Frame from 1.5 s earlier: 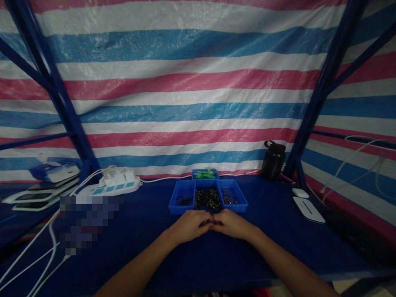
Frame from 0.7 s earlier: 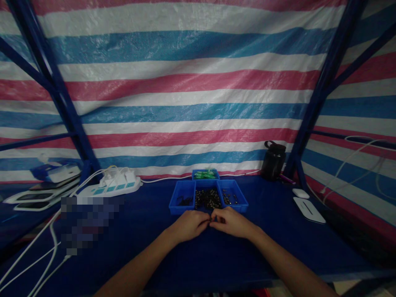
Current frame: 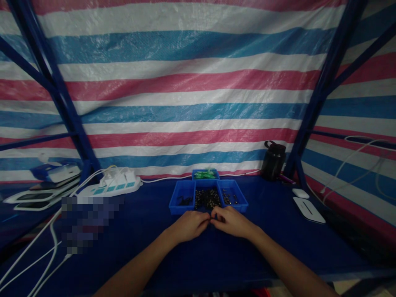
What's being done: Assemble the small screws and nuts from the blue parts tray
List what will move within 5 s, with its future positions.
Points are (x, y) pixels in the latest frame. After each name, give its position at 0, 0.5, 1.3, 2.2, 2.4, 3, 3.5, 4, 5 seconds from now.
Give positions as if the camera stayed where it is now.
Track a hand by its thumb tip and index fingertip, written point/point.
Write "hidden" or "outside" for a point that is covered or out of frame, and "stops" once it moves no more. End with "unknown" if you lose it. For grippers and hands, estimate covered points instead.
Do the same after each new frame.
small black screw: hidden hidden hidden hidden hidden hidden hidden (213, 213) (210, 221)
left hand: (208, 223)/(209, 226) (207, 220)/(209, 222) (210, 225)/(213, 225) (210, 227)/(213, 227) (208, 222)/(209, 223) (208, 217)/(210, 220) (187, 197)/(185, 201) (207, 219)/(211, 219) (206, 227)/(207, 226)
right hand: (213, 222)/(212, 221) (213, 224)/(217, 226) (214, 228)/(216, 231) (215, 228)/(217, 231) (214, 224)/(216, 227) (215, 222)/(213, 220) (214, 221)/(210, 211) (218, 218)/(214, 216) (214, 226)/(212, 224)

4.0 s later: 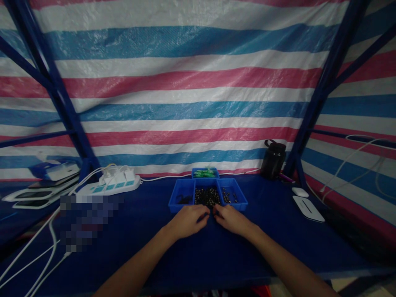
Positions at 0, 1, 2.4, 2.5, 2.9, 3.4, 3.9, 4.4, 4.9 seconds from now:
small black screw: (213, 212) (209, 220) stops
left hand: (207, 218)/(210, 217) (205, 225)/(207, 225) (206, 224)/(207, 222) (206, 224)/(206, 222) (205, 224)/(206, 222) (205, 223)/(206, 222) (206, 224)/(206, 222) (205, 223)/(206, 223) (210, 224)/(211, 220)
right hand: (217, 216)/(214, 215) (214, 225)/(211, 223) (214, 223)/(213, 223) stops

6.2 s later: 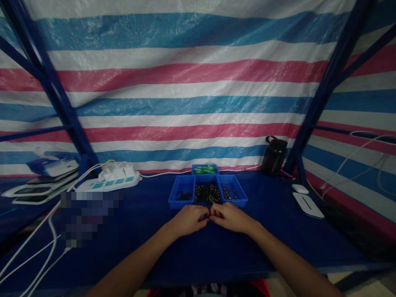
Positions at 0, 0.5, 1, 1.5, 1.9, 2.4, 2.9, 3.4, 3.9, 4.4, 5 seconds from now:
left hand: (207, 220)/(206, 221) (209, 219)/(208, 220) (208, 221)/(206, 222) (208, 215)/(207, 215) (208, 217)/(212, 211) (205, 214)/(207, 214) (208, 219)/(205, 222) (208, 220)/(207, 222) (208, 217)/(210, 217) (201, 203)/(203, 201) (204, 208)/(206, 207)
right hand: (213, 219)/(212, 218) (213, 218)/(212, 217) (212, 216)/(212, 219) (213, 215)/(213, 219) (212, 212)/(210, 215) (214, 215)/(213, 218) (213, 219)/(211, 217) (214, 216)/(214, 218) (211, 217)/(210, 220) (212, 215)/(209, 205) (212, 216)/(208, 206)

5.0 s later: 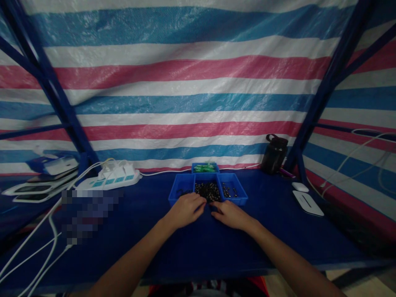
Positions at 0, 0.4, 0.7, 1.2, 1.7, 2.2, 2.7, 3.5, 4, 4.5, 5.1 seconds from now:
left hand: (204, 206)/(206, 205) (205, 216)/(206, 216) (205, 216)/(207, 214) (205, 215)/(206, 213) (206, 219)/(205, 218) (204, 217)/(206, 218) (206, 218)/(206, 217) (206, 216)/(206, 214) stops
right hand: (212, 214)/(208, 204) (213, 213)/(209, 202) (214, 213)/(210, 208) (214, 214)/(211, 212) (214, 220)/(207, 220) (213, 218)/(212, 217) stops

